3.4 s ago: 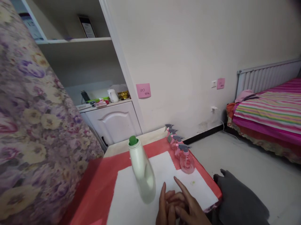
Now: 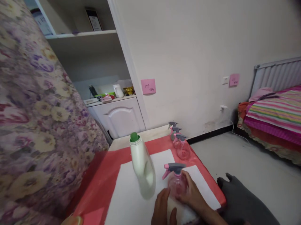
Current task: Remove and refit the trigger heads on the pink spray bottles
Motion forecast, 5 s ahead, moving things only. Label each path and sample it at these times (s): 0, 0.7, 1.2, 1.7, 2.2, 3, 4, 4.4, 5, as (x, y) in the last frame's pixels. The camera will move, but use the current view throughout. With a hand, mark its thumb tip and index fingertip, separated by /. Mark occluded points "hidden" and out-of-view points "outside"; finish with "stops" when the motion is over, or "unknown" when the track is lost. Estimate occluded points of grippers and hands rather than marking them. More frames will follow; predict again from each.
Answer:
pink translucent spray bottle: (177, 186) (169, 198) (170, 198) (171, 200) (172, 204) (169, 200) stops
grey and pink trigger head: (175, 167) (163, 179) (164, 179) (163, 182) (166, 180) (161, 178) stops
left hand: (169, 206)/(168, 189) (168, 191)/(164, 181) (169, 188)/(169, 184) (169, 189)/(167, 183) (170, 191)/(173, 180) (163, 181)/(165, 183) (163, 179)/(165, 180) stops
right hand: (176, 195)/(179, 172) (168, 209)/(170, 181) (167, 206)/(170, 184) (166, 205)/(169, 186) (170, 216)/(166, 185) (166, 201)/(165, 184) (162, 187)/(162, 186) (161, 187)/(160, 184) (160, 189)/(160, 181)

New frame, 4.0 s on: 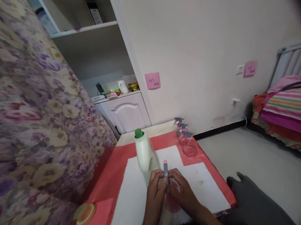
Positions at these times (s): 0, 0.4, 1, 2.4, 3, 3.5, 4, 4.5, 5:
grey and pink trigger head: (166, 174) (167, 175) (167, 174) (156, 175) (135, 193) (123, 186) (130, 194) (127, 197) (128, 196)
left hand: (168, 176)/(170, 177) (167, 177)/(171, 177) (167, 177)/(171, 177) (155, 178)/(157, 171) (135, 202)/(138, 189) (125, 193)/(122, 187) (128, 200)/(129, 202) (126, 203)/(125, 195) (124, 205)/(124, 198)
right hand: (167, 184)/(166, 182) (166, 184)/(165, 181) (165, 186)/(164, 178) (171, 211)/(170, 176) (173, 210)/(170, 177) (175, 210)/(172, 179) (177, 212)/(173, 181) (176, 214)/(175, 180) (176, 214)/(175, 182)

